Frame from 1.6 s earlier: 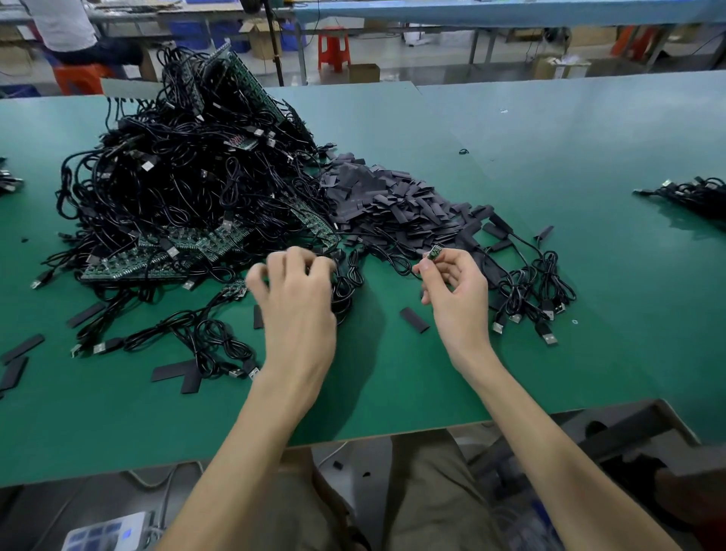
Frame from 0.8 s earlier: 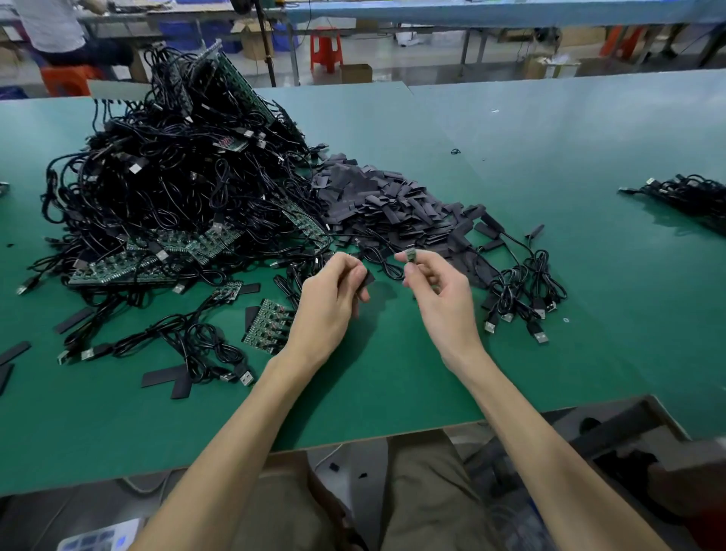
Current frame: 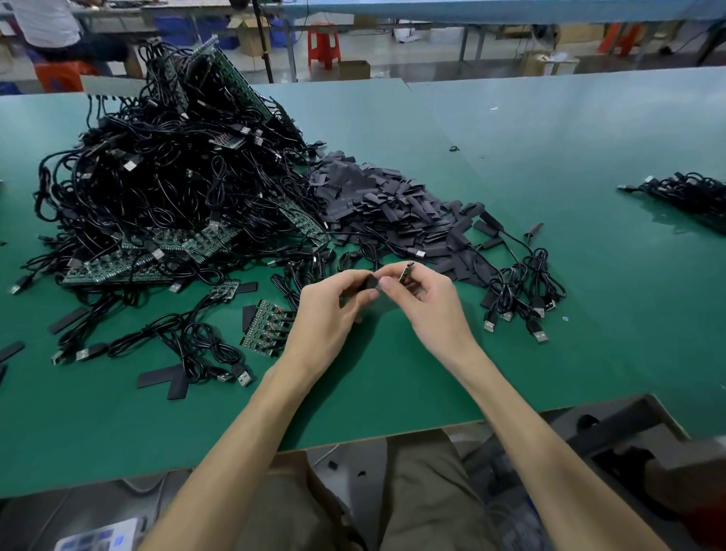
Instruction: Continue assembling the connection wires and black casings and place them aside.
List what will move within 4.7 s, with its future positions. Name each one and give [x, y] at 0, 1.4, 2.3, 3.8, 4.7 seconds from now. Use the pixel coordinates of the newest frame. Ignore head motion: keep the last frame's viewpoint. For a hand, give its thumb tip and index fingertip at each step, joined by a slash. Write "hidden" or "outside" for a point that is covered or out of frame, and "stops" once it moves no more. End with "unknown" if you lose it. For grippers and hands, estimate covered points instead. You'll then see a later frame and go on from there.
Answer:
left hand: [374, 293]/[380, 279] [348, 289]/[362, 268] [362, 297]/[370, 272] [366, 294]/[368, 281] [357, 293]/[365, 285]
right hand: [383, 280]/[377, 275] [388, 285]/[377, 260] [377, 298]/[376, 275] [387, 289]/[382, 284] [381, 299]/[381, 298]

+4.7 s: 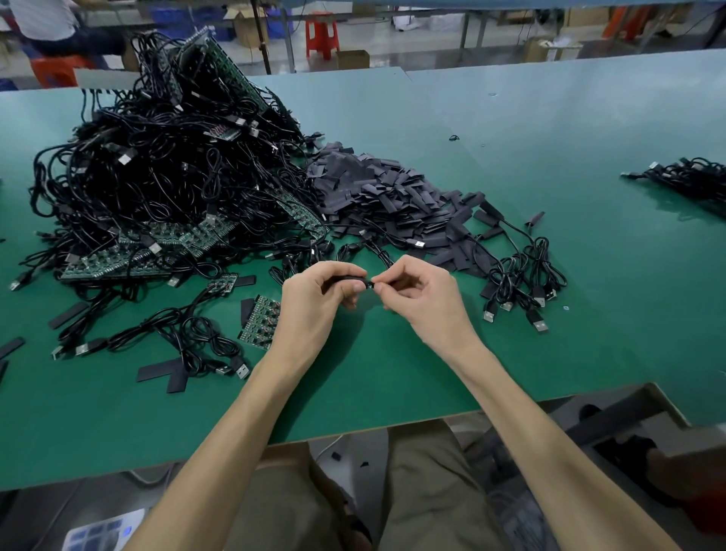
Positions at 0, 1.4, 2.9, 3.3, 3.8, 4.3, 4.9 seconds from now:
black USB cable with small board: [372, 247] [373, 248] [379, 270] [384, 270] [443, 233] [501, 282] [498, 280]
flat black casing sleeve: [354, 282] [366, 275] [403, 307] [409, 325] [453, 315] [505, 311] [500, 311]
left hand: [354, 285]/[362, 276] [352, 277]/[355, 265] [372, 272]/[382, 292] [378, 262]/[382, 276] [432, 221]/[436, 227] [506, 262]/[500, 255] [445, 228]/[468, 218]
right hand: [378, 290]/[379, 289] [384, 282]/[385, 279] [400, 273]/[396, 270] [398, 270]/[394, 268] [384, 282]/[385, 287] [394, 292]/[377, 294] [387, 288]/[376, 289]

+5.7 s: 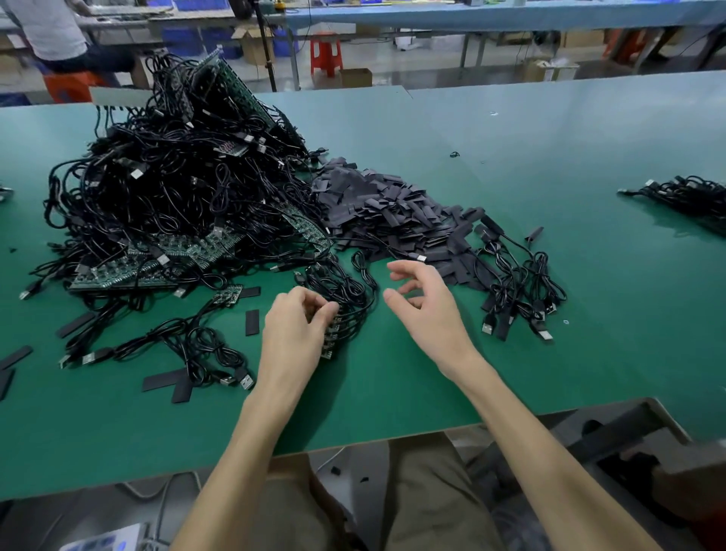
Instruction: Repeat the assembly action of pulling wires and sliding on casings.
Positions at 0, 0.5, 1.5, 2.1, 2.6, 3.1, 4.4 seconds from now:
green circuit board strip with cables: [329, 327] [357, 292] [355, 296] [332, 293] [324, 324] [237, 328] [237, 328]
black USB cable with small board: hidden hidden hidden [373, 279] [397, 270] [399, 271] [402, 307]
flat black casing sleeve: hidden hidden hidden hidden [425, 299] [425, 299] [388, 265]
left hand: [333, 300]/[326, 310] [374, 296]/[368, 279] [370, 292]/[367, 296] [347, 284]/[344, 285] [392, 322]/[399, 308] [340, 303]/[332, 300] [387, 261]/[393, 263]
right hand: [385, 290]/[386, 267] [370, 304]/[373, 295] [376, 299]/[382, 299] [395, 278]/[402, 284] [466, 261]/[458, 253] [472, 263]/[461, 255] [440, 261]/[426, 264]

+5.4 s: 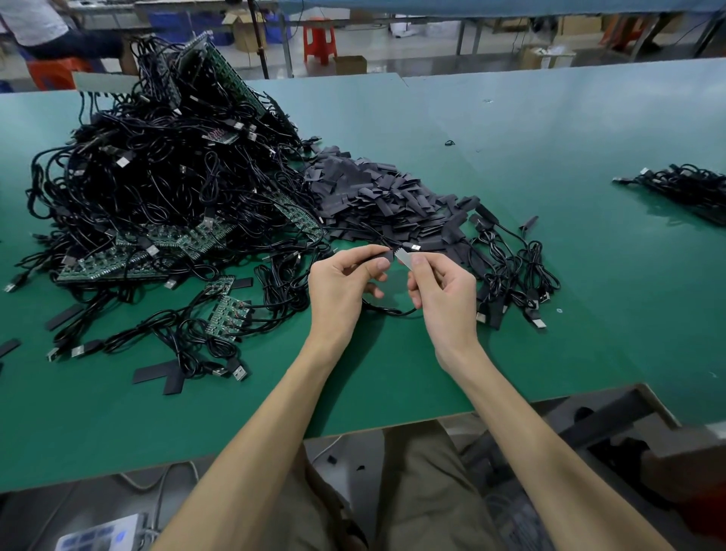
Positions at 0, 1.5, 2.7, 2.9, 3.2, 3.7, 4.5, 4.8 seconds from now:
black USB cable with small board: [380, 309] [368, 340] [380, 353] [378, 353] [385, 353] [390, 355] stops
left hand: [381, 266]/[384, 253] [363, 267]/[378, 257] [380, 253]/[381, 256] [370, 247]/[382, 258] [375, 255]/[381, 269] [384, 259]/[386, 275] [380, 258]/[379, 242] [383, 262]/[381, 243]
right hand: [419, 255]/[402, 264] [407, 266]/[397, 284] [394, 270]/[390, 273] [383, 277]/[385, 273] [386, 279]/[387, 277] [388, 281]/[395, 279] stops

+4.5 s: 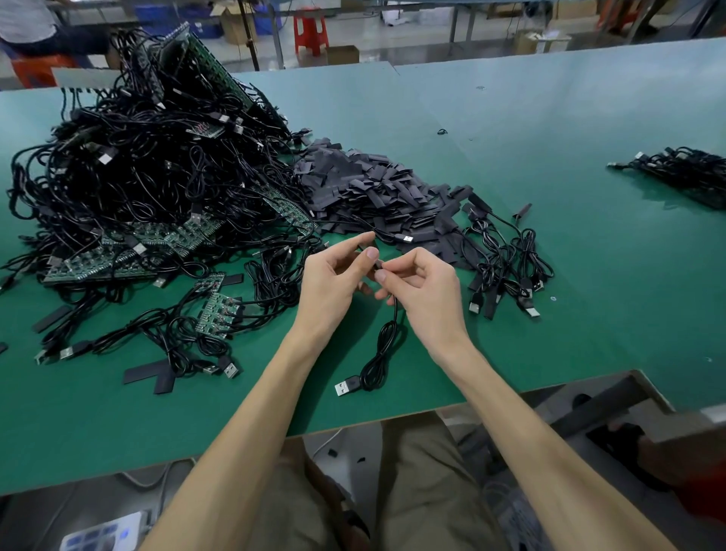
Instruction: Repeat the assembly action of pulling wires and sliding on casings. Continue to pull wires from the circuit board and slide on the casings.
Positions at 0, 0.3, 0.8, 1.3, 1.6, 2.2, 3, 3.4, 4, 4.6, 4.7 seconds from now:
green circuit board strip with cables: [219, 315] [219, 315] [219, 315] [219, 315] [219, 315] [219, 315] [219, 315] [219, 315] [219, 315] [272, 293] [281, 290]
black USB cable with small board: [383, 350] [381, 353] [391, 355] [398, 354] [396, 336] [414, 307] [427, 239] [460, 251] [499, 265] stops
flat black casing sleeve: [372, 259] [372, 261] [372, 261] [372, 259] [367, 250] [426, 245] hidden hidden [490, 201] stops
left hand: [371, 251]/[369, 235] [373, 255]/[371, 237] [363, 249]/[372, 259] [369, 248]/[374, 259] [366, 240]/[365, 254] [402, 272]/[407, 280] [428, 207]/[413, 235] unknown
right hand: [380, 275]/[387, 275] [379, 277]/[386, 277] [380, 274]/[385, 273] [380, 269]/[385, 270] [376, 264]/[380, 261] [425, 242]/[418, 251] [371, 281]/[365, 280] unknown

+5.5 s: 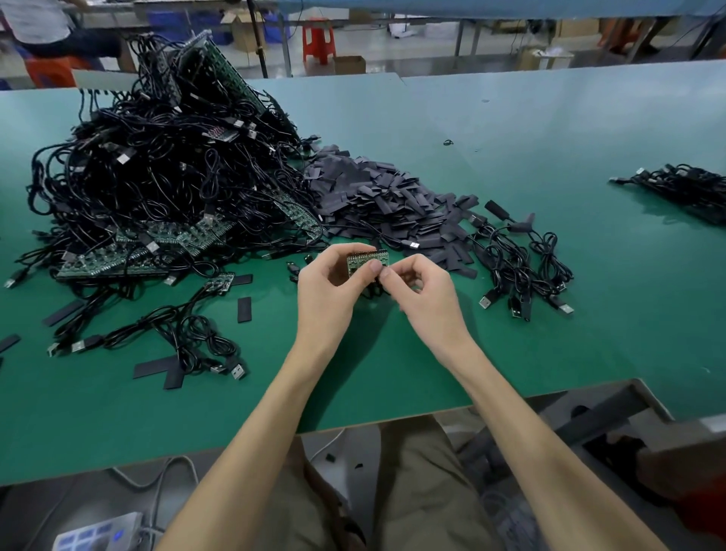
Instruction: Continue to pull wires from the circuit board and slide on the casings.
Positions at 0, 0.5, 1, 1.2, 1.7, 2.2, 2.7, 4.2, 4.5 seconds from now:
green circuit board strip with cables: [365, 264] [364, 265] [364, 264] [363, 266] [361, 266] [361, 266] [337, 267] [254, 293] [254, 293]
black USB cable with small board: hidden hidden hidden hidden hidden hidden [395, 281] [414, 287] [411, 285]
flat black casing sleeve: hidden hidden hidden hidden hidden hidden hidden [415, 246] [407, 259]
left hand: [376, 264]/[372, 254] [373, 263]/[372, 266] [374, 261]/[372, 264] [372, 262]/[370, 266] [373, 262]/[372, 265] [370, 261]/[368, 266] [346, 261]/[348, 263] [408, 252]/[412, 253] [403, 268]/[406, 266]
right hand: [380, 268]/[386, 279] [378, 278]/[386, 284] [380, 278]/[388, 288] [379, 277]/[386, 288] [379, 276]/[390, 288] [377, 278]/[386, 289] [432, 246]/[431, 260] [438, 252]/[435, 257] [417, 255]/[416, 257]

